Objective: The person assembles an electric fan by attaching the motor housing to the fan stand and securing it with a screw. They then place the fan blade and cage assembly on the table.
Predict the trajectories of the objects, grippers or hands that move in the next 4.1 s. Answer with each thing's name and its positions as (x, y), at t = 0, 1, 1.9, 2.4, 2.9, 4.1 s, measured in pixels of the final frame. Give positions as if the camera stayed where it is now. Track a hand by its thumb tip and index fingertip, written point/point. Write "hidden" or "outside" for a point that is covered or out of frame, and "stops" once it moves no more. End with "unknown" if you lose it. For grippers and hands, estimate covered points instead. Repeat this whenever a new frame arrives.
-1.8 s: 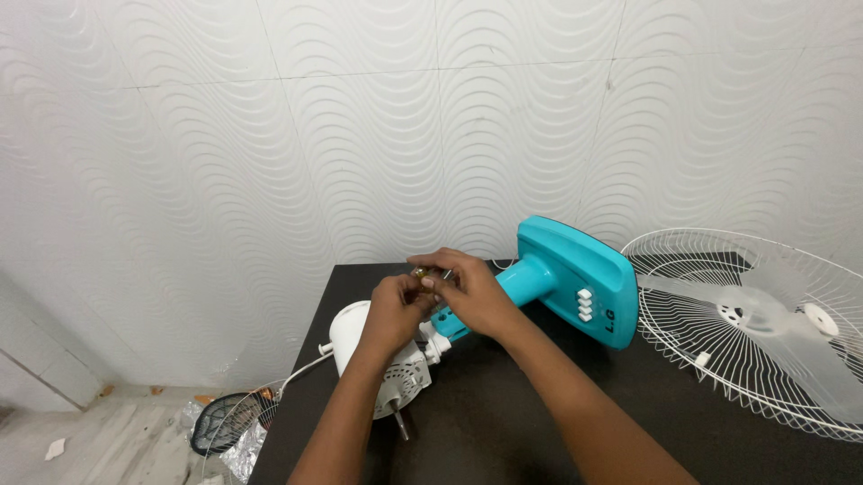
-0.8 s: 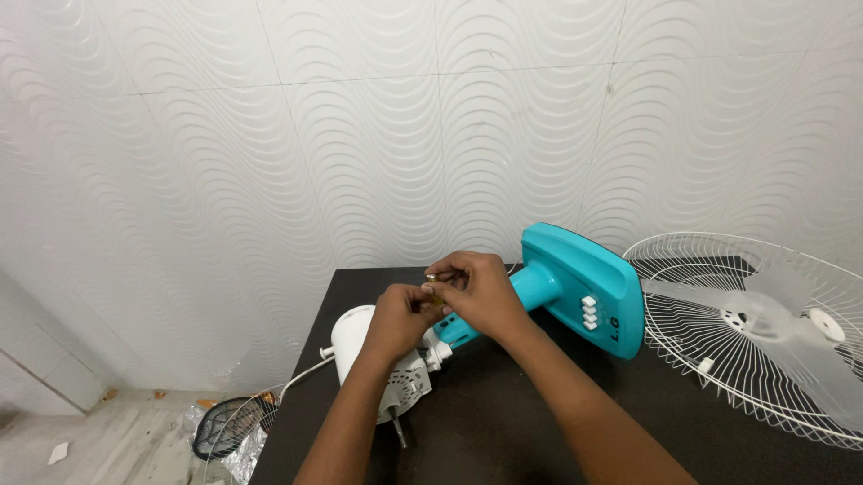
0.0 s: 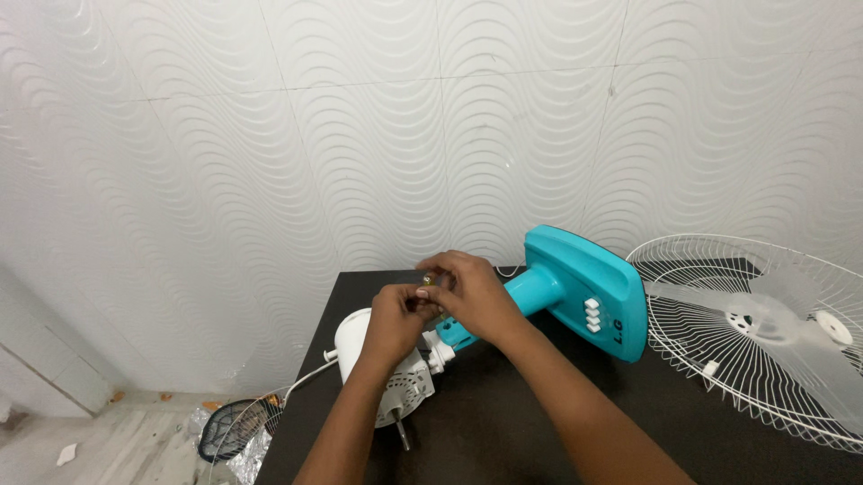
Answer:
right hand: (422, 291)/(425, 275) (423, 291)/(442, 282) (425, 291)/(428, 276) (421, 291)/(435, 283) (433, 289)/(419, 275) (427, 288)/(431, 276)

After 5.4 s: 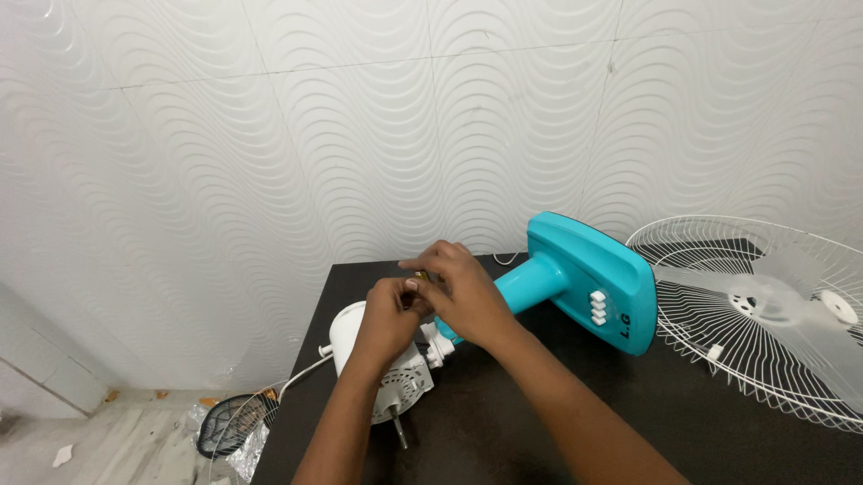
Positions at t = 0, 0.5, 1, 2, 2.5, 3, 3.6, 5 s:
white fan motor housing: (378, 361) (378, 361) (367, 352) (371, 358) (369, 358) (377, 364) (384, 350) (392, 343)
yellow screwdriver: (423, 282) (433, 279) (513, 327) (475, 392) (497, 370) (493, 375) stops
left hand: (433, 301)/(437, 297) (442, 303)/(445, 296) (458, 354)/(433, 293) (457, 359)/(449, 311) (452, 343)/(441, 305) (355, 341)/(298, 349) (380, 334)/(309, 330) (399, 326)/(328, 293)
right hand: (414, 285)/(409, 265) (420, 284)/(428, 271) (515, 272)/(503, 275) (458, 344)/(461, 343) (492, 319)/(486, 328) (474, 312)/(479, 328) (472, 316)/(472, 331) (476, 313)/(467, 327)

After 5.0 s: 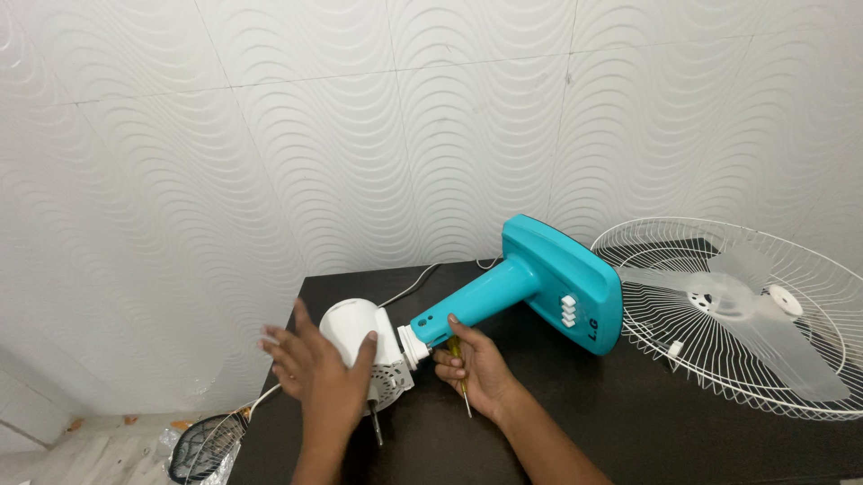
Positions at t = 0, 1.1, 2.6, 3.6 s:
yellow screwdriver: (461, 373) (492, 347) (473, 358) (479, 359)
left hand: (371, 333)/(298, 302) (489, 358)/(485, 344) (490, 356)/(482, 353) (493, 361)/(487, 358)
right hand: (448, 316)/(439, 330) (515, 329)/(507, 315) (593, 341)/(586, 326) (649, 345)/(670, 348)

